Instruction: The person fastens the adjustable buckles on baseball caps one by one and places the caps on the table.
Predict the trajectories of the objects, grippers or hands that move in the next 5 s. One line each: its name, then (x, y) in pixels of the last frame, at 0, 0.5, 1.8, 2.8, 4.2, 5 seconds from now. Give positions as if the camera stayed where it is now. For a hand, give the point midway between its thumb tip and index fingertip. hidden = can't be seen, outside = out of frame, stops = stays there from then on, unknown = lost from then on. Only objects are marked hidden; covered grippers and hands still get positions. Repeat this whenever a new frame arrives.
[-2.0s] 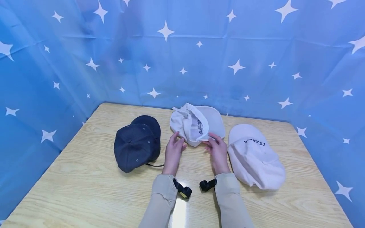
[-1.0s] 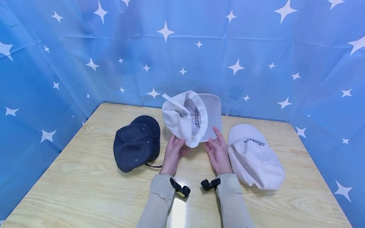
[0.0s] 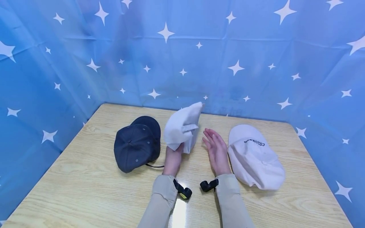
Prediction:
white baseball cap: (182, 127) (206, 138) (196, 135) (195, 130) (197, 131) (201, 131)
left hand: (187, 140) (191, 137) (180, 135) (172, 131) (199, 155) (214, 166)
right hand: (217, 132) (230, 131) (221, 131) (225, 132) (214, 146) (219, 150)

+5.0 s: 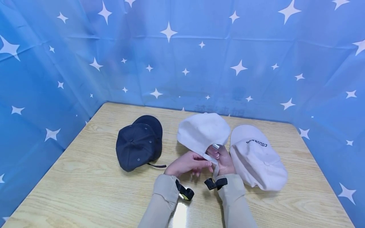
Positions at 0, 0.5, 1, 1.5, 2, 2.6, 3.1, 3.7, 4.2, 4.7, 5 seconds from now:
white baseball cap: (204, 131) (204, 129) (200, 123) (199, 122) stops
left hand: (216, 166) (208, 158) (198, 144) (190, 135) (191, 133) (206, 143) (200, 141) (196, 139) (197, 138) (195, 135) (199, 136)
right hand: (221, 150) (225, 151) (225, 145) (219, 142) (219, 141) (216, 139) (220, 138) (218, 137) stops

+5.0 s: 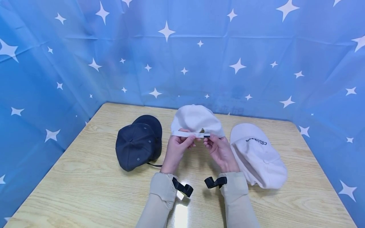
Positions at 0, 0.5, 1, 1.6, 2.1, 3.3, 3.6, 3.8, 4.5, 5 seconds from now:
left hand: (198, 135) (200, 136) (202, 138) (204, 139) (205, 138) (202, 136) stops

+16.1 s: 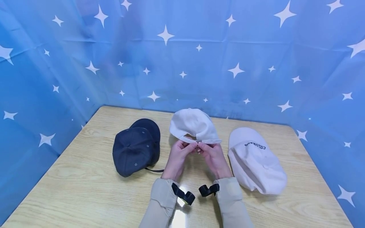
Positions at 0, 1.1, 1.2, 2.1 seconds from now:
white baseball cap: (193, 126) (193, 127) (194, 129) (196, 143)
left hand: (200, 143) (179, 133) (179, 133) (183, 139)
right hand: (205, 141) (220, 132) (223, 132) (221, 137)

